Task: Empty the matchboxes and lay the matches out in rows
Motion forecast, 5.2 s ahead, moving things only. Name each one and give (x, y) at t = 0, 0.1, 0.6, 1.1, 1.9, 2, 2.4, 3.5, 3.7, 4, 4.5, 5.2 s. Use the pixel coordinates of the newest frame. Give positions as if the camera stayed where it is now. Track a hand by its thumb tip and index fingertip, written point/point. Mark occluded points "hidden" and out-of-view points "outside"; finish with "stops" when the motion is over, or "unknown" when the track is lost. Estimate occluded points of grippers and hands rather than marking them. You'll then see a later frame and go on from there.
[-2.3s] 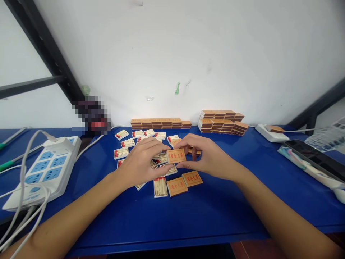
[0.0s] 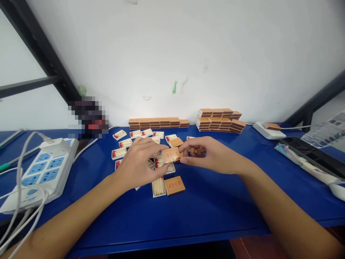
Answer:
orange matchbox sleeve: (171, 155) (172, 155) (170, 158) (183, 154) (181, 158) (183, 157) (201, 163) stops
orange matchbox sleeve: (174, 186) (174, 186) (174, 186) (174, 186) (174, 186) (174, 186) (174, 186) (181, 177) (178, 160) (173, 154) (173, 155) (181, 154)
white tray of matches: hidden hidden (159, 161) (167, 157) (165, 160) (167, 160) (167, 163) (164, 160) stops
white tray of matches: hidden hidden hidden hidden hidden hidden hidden hidden hidden (162, 156) (161, 158) (159, 147)
left hand: (169, 162)/(170, 151) (170, 163)/(171, 151) (169, 165)/(170, 155) (172, 166)/(168, 152) (173, 169)/(169, 156) (172, 167)/(169, 156) (170, 169)/(170, 158) (169, 164)/(170, 151) (169, 168)/(174, 153) (172, 162)/(169, 151) (175, 168)/(171, 149) (163, 152)/(158, 141)
right hand: (181, 161)/(181, 157) (180, 160)/(181, 158) (177, 161)/(182, 162) (191, 155)/(199, 159) (182, 177)/(174, 155) (184, 168)/(178, 156) (199, 167)/(198, 154) (190, 186)/(188, 173) (185, 171)/(186, 158) (181, 164)/(183, 149) (178, 154)/(184, 159) (183, 155)/(189, 153)

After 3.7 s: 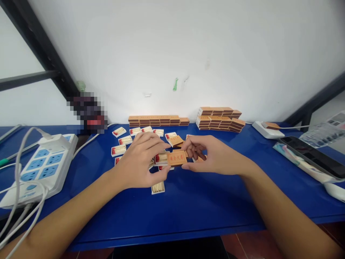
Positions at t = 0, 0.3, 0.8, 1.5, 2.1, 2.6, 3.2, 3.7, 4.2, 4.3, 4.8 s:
orange matchbox sleeve: (180, 154) (180, 154) (180, 154) (180, 154) (181, 154) (183, 119) stops
orange matchbox sleeve: (177, 158) (173, 151) (172, 152) (180, 151) (183, 149) (184, 115) (187, 113) (192, 106) (194, 101) (196, 100) (199, 96)
white tray of matches: (162, 158) (162, 158) (162, 158) (162, 158) (162, 158) (162, 158) (162, 158) (162, 158) (163, 158) (166, 155) (185, 159)
white tray of matches: hidden (162, 153) (161, 155) (159, 144) (156, 142) (156, 143) (156, 144) (189, 182) (184, 180) stops
left hand: (169, 165)/(173, 150) (171, 159)/(169, 149) (175, 165)/(170, 147) (163, 149)/(157, 138) (161, 148)/(155, 138) (159, 148)/(154, 139) (158, 148)/(154, 140) (192, 188)/(194, 174) (166, 164)/(169, 156) (167, 161)/(172, 154) (183, 164)/(185, 152)
right hand: (184, 168)/(186, 156) (180, 161)/(183, 146) (178, 151)/(184, 156) (183, 153)/(189, 151) (180, 158)/(186, 153) (186, 122)/(186, 116) (185, 119)/(188, 114) (190, 114)/(193, 109) (190, 110)/(195, 106) (191, 109)/(196, 105) (193, 107)/(199, 103)

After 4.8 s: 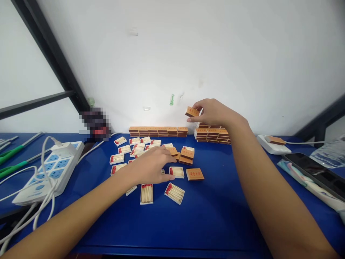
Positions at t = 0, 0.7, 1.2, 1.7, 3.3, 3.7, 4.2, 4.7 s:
orange matchbox sleeve: (192, 112) (192, 111) (190, 114) (189, 114) (179, 126) (180, 126) (181, 125) (170, 124)
left hand: (175, 177)/(177, 164) (169, 167)/(173, 165) (172, 163)/(177, 165) (176, 162)/(175, 166) (143, 132)/(128, 132) (145, 132)/(130, 133) (145, 132)/(130, 133) (155, 127)/(154, 114)
right hand: (187, 121)/(194, 117) (186, 121)/(195, 118) (186, 123)/(194, 120) (185, 123)/(194, 120) (176, 131)/(183, 126) (177, 131)/(184, 127) (177, 129)/(185, 126) (169, 132)/(172, 122)

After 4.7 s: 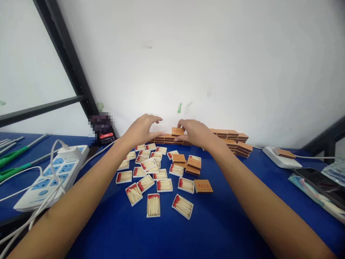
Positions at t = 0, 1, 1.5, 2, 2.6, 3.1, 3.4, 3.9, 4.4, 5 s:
orange matchbox sleeve: (178, 132) (160, 134) (139, 131) stops
orange matchbox sleeve: (178, 158) (178, 158) (179, 157) (174, 148) (151, 132) stops
orange matchbox sleeve: (194, 163) (194, 163) (194, 163) (194, 163) (194, 163) (194, 163) (194, 163) (194, 160) (194, 164) (190, 149)
left hand: (163, 134)/(162, 121) (161, 141)/(164, 131) (137, 137)/(141, 130) (139, 136)/(140, 130) (139, 137)/(134, 136) (142, 136)/(134, 138) (143, 129)/(136, 125) (181, 162)/(180, 159) (181, 167)/(173, 165) (178, 169)/(174, 162)
right hand: (176, 140)/(179, 130) (166, 138)/(170, 132) (182, 172)/(181, 155) (173, 150)/(175, 144) (155, 134)/(153, 133) (151, 133)/(151, 132) (169, 140)/(170, 140) (195, 175)/(196, 165) (195, 172)/(195, 166) (187, 150)/(192, 149)

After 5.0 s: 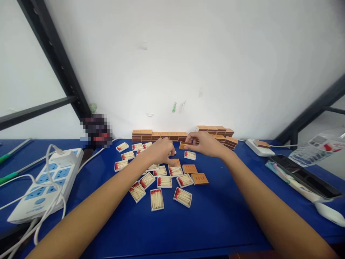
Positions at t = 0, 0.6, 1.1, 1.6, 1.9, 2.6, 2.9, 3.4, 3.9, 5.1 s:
orange matchbox sleeve: (175, 163) (174, 156) (158, 132) stops
orange matchbox sleeve: (185, 146) (185, 144) (172, 131) (167, 132) stops
left hand: (176, 165)/(171, 159) (173, 161)/(170, 156) (158, 135)/(159, 129) (154, 131)/(153, 128) (141, 135)/(130, 132) (145, 138)/(132, 134) (147, 137)/(132, 132) (149, 134)/(133, 130) (142, 124)/(131, 136) (141, 121)/(134, 136)
right hand: (183, 147)/(187, 145) (185, 144)/(188, 143) (173, 133)/(172, 131) (168, 135)/(169, 134) (165, 135)/(167, 134) (166, 135)/(166, 133) (164, 136)/(166, 133) (162, 134)/(165, 132) (184, 122)/(191, 130) (178, 126)/(186, 134)

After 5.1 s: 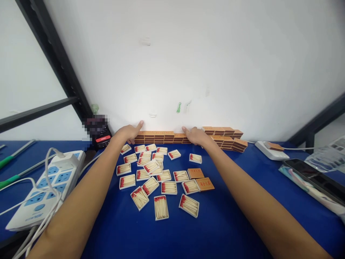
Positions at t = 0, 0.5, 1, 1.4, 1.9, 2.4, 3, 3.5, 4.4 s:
orange matchbox sleeve: (205, 184) (205, 184) (205, 184) (207, 185) (195, 170) (185, 131) (182, 131) (189, 131) (188, 133)
orange matchbox sleeve: (196, 173) (196, 173) (196, 173) (196, 173) (195, 176) (182, 134) (179, 135) stops
left hand: (144, 122)/(137, 137) (141, 120)/(132, 133) (143, 120)/(131, 133) (160, 125)/(144, 126) (147, 123)/(133, 124) (143, 131)/(129, 133) (141, 142)/(127, 143) (139, 145)/(128, 143) (145, 143)/(132, 143)
right hand: (182, 126)/(191, 135) (187, 148)/(192, 144) (214, 196)/(208, 175) (211, 194)/(212, 184) (195, 180)/(189, 167) (185, 137)/(184, 128) (180, 137)/(179, 129) (189, 135)/(187, 130) (187, 137)/(192, 132)

